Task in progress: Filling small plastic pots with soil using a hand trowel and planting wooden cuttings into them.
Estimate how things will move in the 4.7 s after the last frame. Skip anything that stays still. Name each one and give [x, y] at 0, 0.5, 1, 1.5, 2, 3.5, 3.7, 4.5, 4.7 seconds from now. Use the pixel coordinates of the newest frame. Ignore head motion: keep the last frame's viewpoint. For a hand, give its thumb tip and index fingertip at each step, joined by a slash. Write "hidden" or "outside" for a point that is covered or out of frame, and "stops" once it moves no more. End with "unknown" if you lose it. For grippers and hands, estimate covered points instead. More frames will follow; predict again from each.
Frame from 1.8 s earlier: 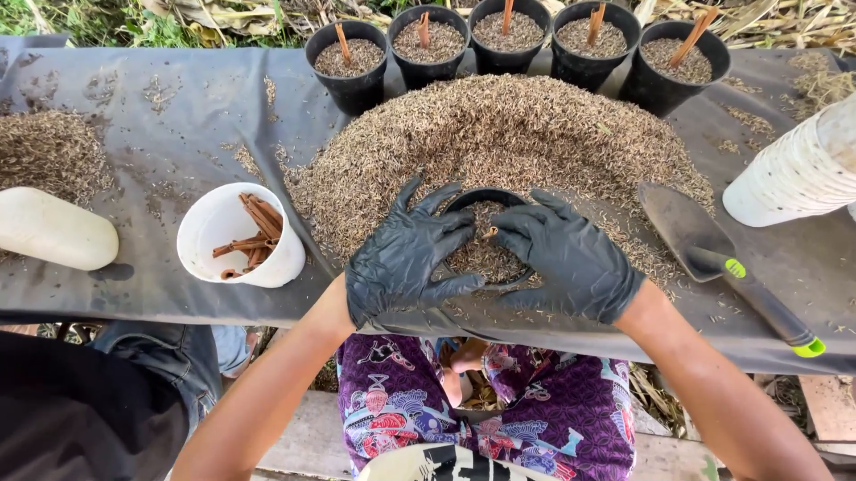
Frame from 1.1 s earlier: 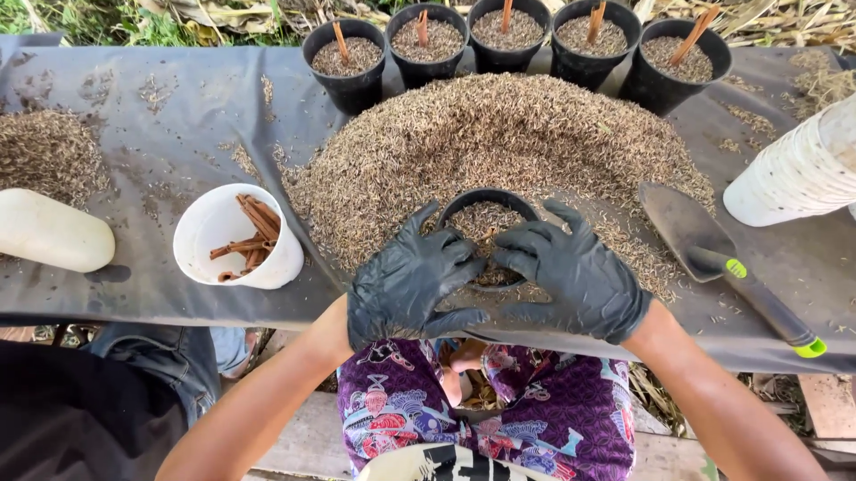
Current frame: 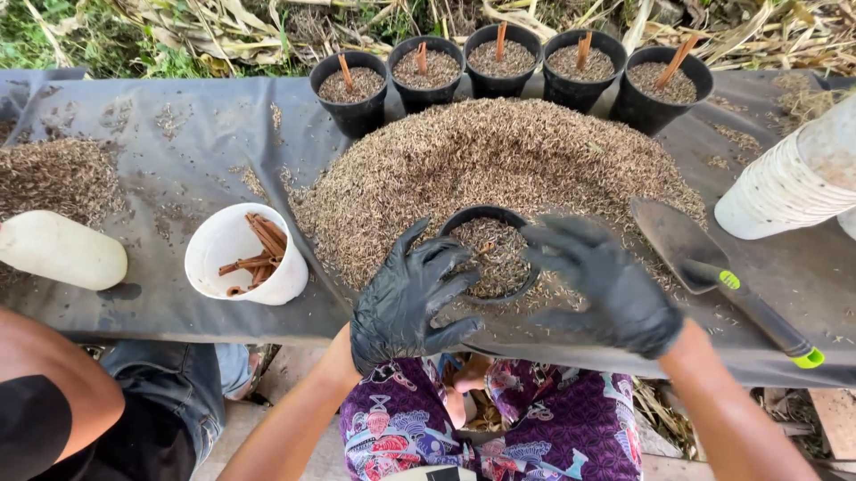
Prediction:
left hand: [475, 341]/[483, 291] [474, 312]/[470, 298] [471, 309]/[460, 299] [492, 320]/[483, 293] [476, 328]/[473, 282] [401, 245]/[447, 235] [398, 260]/[447, 241] [483, 273]/[500, 245] [466, 240]/[510, 253]
right hand: [526, 322]/[517, 258] [526, 319]/[528, 292] [503, 310]/[515, 300] [492, 318]/[503, 298] [499, 326]/[502, 261] [495, 326]/[501, 289] [492, 322]/[501, 289] [484, 322]/[489, 234] [488, 313]/[484, 236]

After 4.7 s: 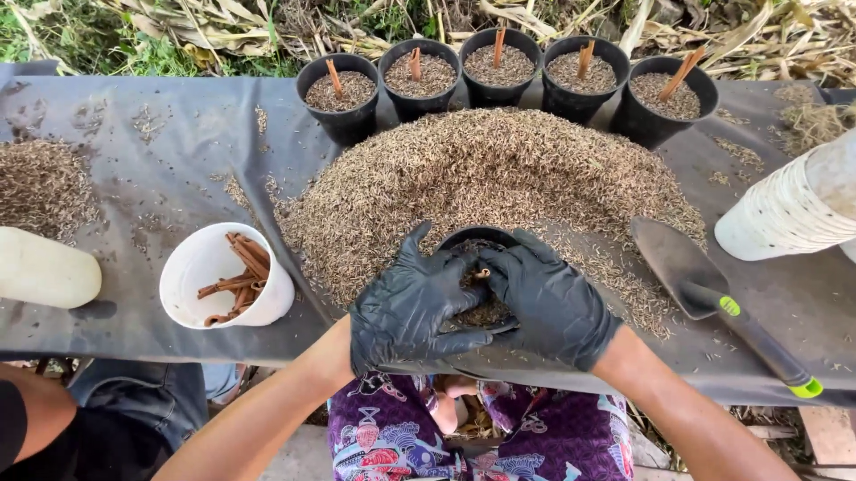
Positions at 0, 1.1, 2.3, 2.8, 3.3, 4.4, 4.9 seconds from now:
left hand: [457, 252]/[503, 269] [467, 357]/[468, 308] [417, 413]/[423, 396] [488, 338]/[477, 301] [452, 338]/[467, 285] [452, 348]/[465, 275] [472, 332]/[481, 267]
right hand: [480, 336]/[477, 256] [546, 264]/[548, 192] [532, 262]/[516, 231] [482, 349]/[492, 293] [496, 355]/[485, 278] [536, 219]/[525, 202] [513, 265]/[479, 262]

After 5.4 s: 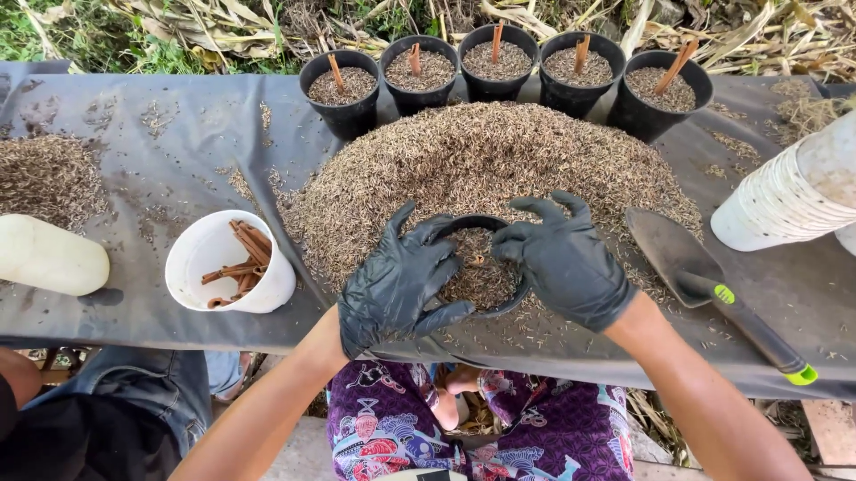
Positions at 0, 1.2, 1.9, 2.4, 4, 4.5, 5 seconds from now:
left hand: [445, 283]/[470, 243] [394, 267]/[419, 219] [442, 315]/[450, 275] [449, 303]/[453, 255] [420, 308]/[449, 278] [389, 260]/[419, 233] [478, 294]/[484, 259]
right hand: [535, 260]/[525, 218] [521, 249]/[519, 268] [546, 209]/[547, 193] [540, 209]/[536, 182] [509, 289]/[507, 281] [481, 293]/[490, 285] [524, 278]/[520, 278]

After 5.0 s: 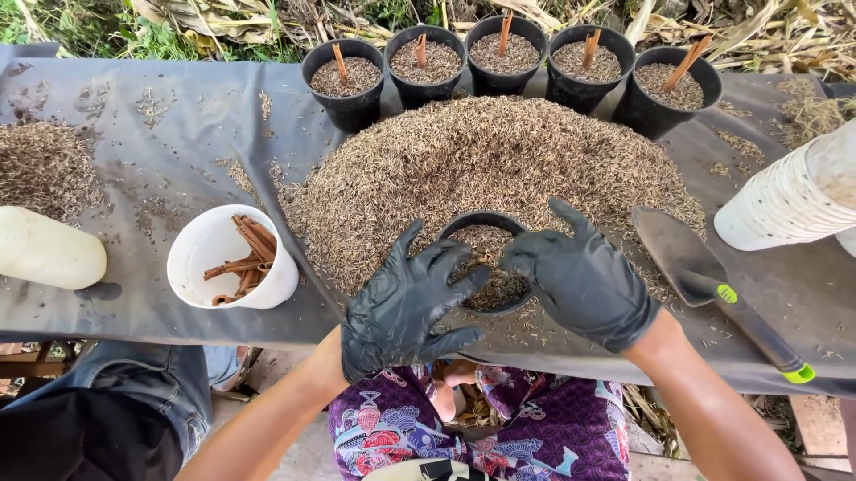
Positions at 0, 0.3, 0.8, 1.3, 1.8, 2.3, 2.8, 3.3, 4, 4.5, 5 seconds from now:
left hand: [484, 293]/[491, 258] [486, 342]/[509, 271] [476, 333]/[493, 269] [470, 356]/[476, 296] [487, 345]/[467, 309] [488, 327]/[488, 310] [450, 294]/[470, 282] [418, 247]/[447, 237] [454, 263]/[485, 247] [471, 339]/[484, 281] [416, 282]/[460, 258]
right hand: [529, 277]/[525, 277] [520, 277]/[505, 258] [527, 280]/[508, 280] [527, 290]/[518, 267] [500, 313]/[497, 293] [497, 326]/[502, 307] [491, 322]/[500, 301] [502, 328]/[494, 277] [489, 351]/[478, 263] [492, 342]/[494, 276] [489, 335]/[493, 287]

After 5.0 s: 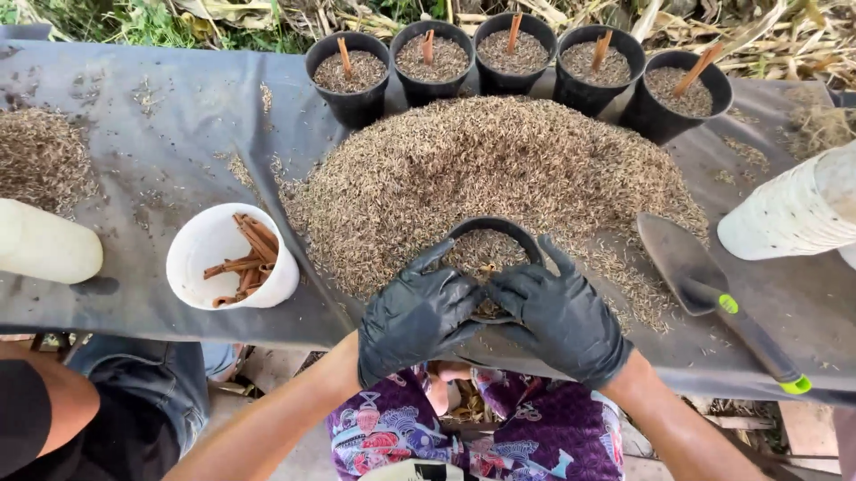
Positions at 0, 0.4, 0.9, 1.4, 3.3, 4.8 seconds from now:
left hand: [416, 283]/[460, 259] [476, 331]/[463, 309] [470, 321]/[473, 304] [475, 321]/[481, 300] [463, 356]/[477, 292] [420, 303]/[473, 230]
right hand: [488, 339]/[493, 290] [499, 323]/[511, 296] [505, 323]/[519, 305] [508, 324]/[517, 294] [494, 329]/[502, 297] [469, 336]/[485, 258]

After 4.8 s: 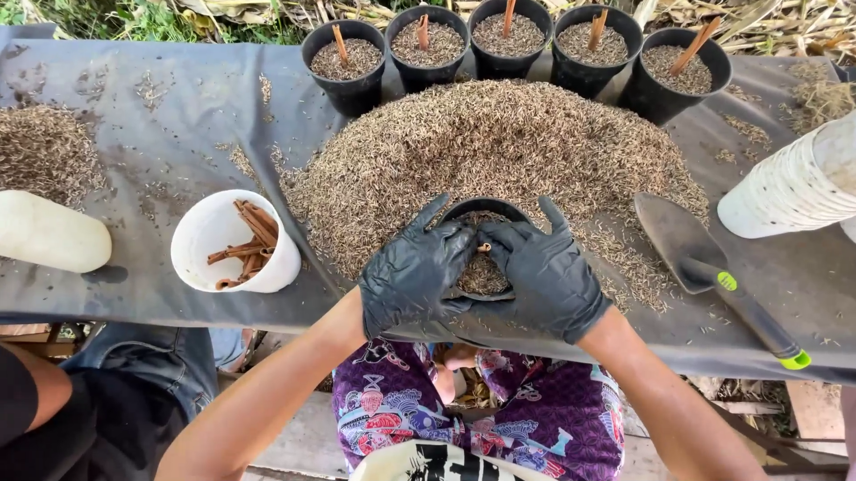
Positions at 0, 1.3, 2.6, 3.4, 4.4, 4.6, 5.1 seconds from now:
left hand: [416, 283]/[467, 214] [477, 319]/[462, 277] [478, 313]/[481, 259] [413, 334]/[422, 316] [394, 346]/[405, 330] [404, 341]/[410, 324] [503, 333]/[491, 285]
right hand: [467, 318]/[482, 243] [496, 299]/[512, 281] [520, 233]/[536, 190] [548, 201]/[542, 190] [518, 248]/[523, 264] [516, 255]/[499, 233] [502, 317]/[514, 274]

